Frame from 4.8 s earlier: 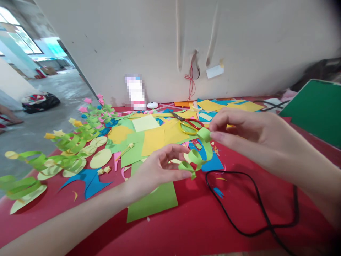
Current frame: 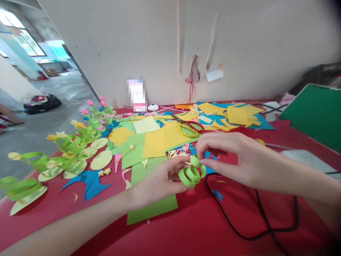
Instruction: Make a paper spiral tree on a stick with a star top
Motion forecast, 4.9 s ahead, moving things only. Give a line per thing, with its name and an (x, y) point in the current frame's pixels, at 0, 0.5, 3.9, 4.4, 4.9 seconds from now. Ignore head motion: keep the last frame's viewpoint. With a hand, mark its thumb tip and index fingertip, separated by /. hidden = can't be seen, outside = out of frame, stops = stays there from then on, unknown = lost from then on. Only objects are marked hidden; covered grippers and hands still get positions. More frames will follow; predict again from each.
green paper spiral: (192, 173) (187, 166) (153, 144) (160, 147) (169, 150)
left hand: (194, 188)/(200, 164) (188, 167)/(195, 166) (116, 236)/(121, 249) (116, 171)/(127, 172) (128, 152)/(126, 155)
right hand: (204, 161)/(205, 164) (202, 153)/(202, 160) (155, 143)/(156, 137) unknown

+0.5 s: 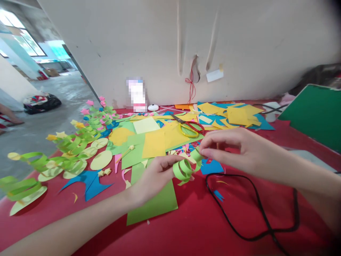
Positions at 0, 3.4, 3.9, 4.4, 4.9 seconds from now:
green paper spiral: (187, 166) (153, 145) (160, 147) (169, 150) (181, 169)
yellow stick with pale paper star top: (127, 152) (127, 152) (127, 152) (127, 150) (163, 144)
left hand: (188, 167)/(195, 166) (116, 237)/(121, 250) (116, 171)/(127, 173) (128, 152)/(126, 155) (165, 144)/(167, 151)
right hand: (202, 153)/(203, 160) (155, 143)/(156, 137) unknown

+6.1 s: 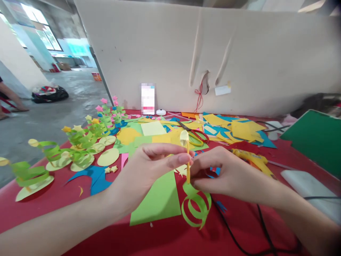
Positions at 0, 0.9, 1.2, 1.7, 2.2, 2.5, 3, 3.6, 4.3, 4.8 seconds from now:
green paper spiral: (196, 205) (185, 210) (193, 210) (185, 197) (179, 178) (188, 170) (176, 172) (176, 181) (178, 175) (173, 163)
yellow stick with pale paper star top: (188, 153) (190, 160) (193, 151) (204, 147) (208, 139) (207, 138) (201, 143) (194, 145) (187, 151) (177, 143)
left hand: (190, 155)/(188, 154) (192, 163)/(191, 163) (191, 157)/(189, 158) (196, 173)/(192, 173) (190, 165)/(184, 165) (188, 161)/(182, 154) (186, 163)/(180, 162) (188, 155)/(179, 160) (186, 155)/(185, 161) (179, 142)/(178, 145)
right hand: (191, 183)/(191, 191) (185, 190)/(201, 193) (187, 178)/(205, 186) (191, 171)/(202, 182) (190, 159)/(192, 172) (191, 156)/(195, 169) (190, 162)/(191, 172) (183, 169)/(196, 182) (180, 177)/(195, 188) (179, 173)/(182, 178)

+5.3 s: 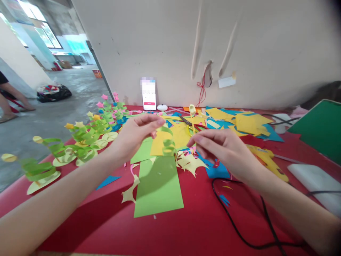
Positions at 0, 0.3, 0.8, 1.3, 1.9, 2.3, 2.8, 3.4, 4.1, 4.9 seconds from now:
green paper spiral: (167, 140) (146, 124) hidden hidden hidden hidden hidden hidden hidden hidden
yellow stick with pale paper star top: (193, 124) (207, 111) (218, 99) (219, 101) (209, 107) (197, 118) (202, 119) (197, 118) (194, 110) (209, 127)
yellow paper strip: hidden hidden hidden hidden (199, 136) (208, 160) (202, 155) (199, 132) (208, 144) (217, 159)
left hand: (164, 122)/(164, 124) (144, 111)/(145, 112) (170, 129)/(170, 125) unknown
right hand: (195, 139)/(190, 150) (209, 125)/(205, 138) (217, 115)/(210, 126) (216, 114)/(203, 124) (208, 124)/(198, 132) (198, 138)/(191, 147) (197, 139)/(195, 150) (194, 141)/(188, 143) (212, 126)/(213, 124) (214, 132)/(213, 133)

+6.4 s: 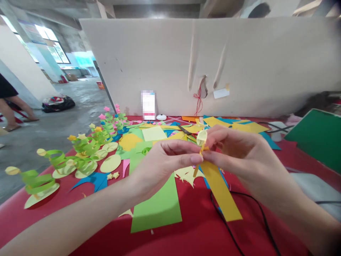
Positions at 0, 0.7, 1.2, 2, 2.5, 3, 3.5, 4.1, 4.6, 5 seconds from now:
yellow stick with pale paper star top: (200, 151) (189, 136) (191, 140) (192, 143) (189, 143) (192, 140) (186, 145) (187, 144) (187, 149) (191, 143)
yellow paper strip: (218, 186) (208, 190) (184, 189) (206, 196) (210, 195) (215, 197) (224, 196) (232, 187) (234, 190) (238, 188)
left hand: (203, 155)/(201, 153) (188, 138)/(190, 137) (190, 143)/(194, 143) (194, 147)/(199, 147) (192, 147)/(200, 148) (195, 150)/(196, 152) (198, 150)/(194, 149) (196, 147)/(201, 154) (201, 152)/(200, 159) (201, 153)/(205, 155)
right hand: (202, 151)/(207, 152) (199, 146)/(193, 146) (191, 161)/(184, 165) (187, 167)/(185, 165) (186, 166)/(186, 176) (189, 169)/(188, 177) (185, 170)/(185, 176) (190, 160)/(190, 186) (187, 163)/(189, 184) (191, 163)/(189, 192)

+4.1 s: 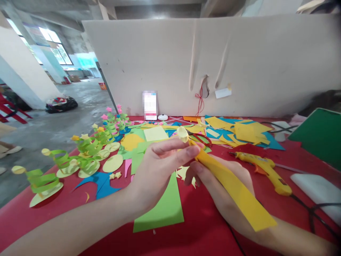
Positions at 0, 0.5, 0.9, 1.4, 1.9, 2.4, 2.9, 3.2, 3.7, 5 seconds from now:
yellow stick with pale paper star top: (189, 144) (190, 149) (193, 144) (192, 142) (188, 142) (191, 141) (196, 144) (202, 148) (206, 151) (198, 156)
yellow paper strip: (235, 188) (238, 191) (242, 189) (244, 191) (223, 194) (221, 195) (211, 197) (220, 201) (222, 202) (243, 165)
left hand: (198, 147)/(204, 154) (204, 152)/(203, 159) (204, 153)/(208, 155) (199, 151)/(205, 151) (190, 147)/(206, 144) (192, 146)/(198, 151) (197, 154)/(200, 155) (204, 157)/(203, 157) (203, 159)/(206, 159) (212, 171)/(204, 168)
right hand: (192, 160)/(193, 186) (189, 163)/(191, 185) (194, 163)/(191, 193) (193, 160)/(191, 187) (190, 173)/(184, 177) (190, 164)/(182, 174) (197, 170)/(183, 179) (196, 172)/(192, 196) (197, 172)/(201, 198) (230, 130)/(205, 170)

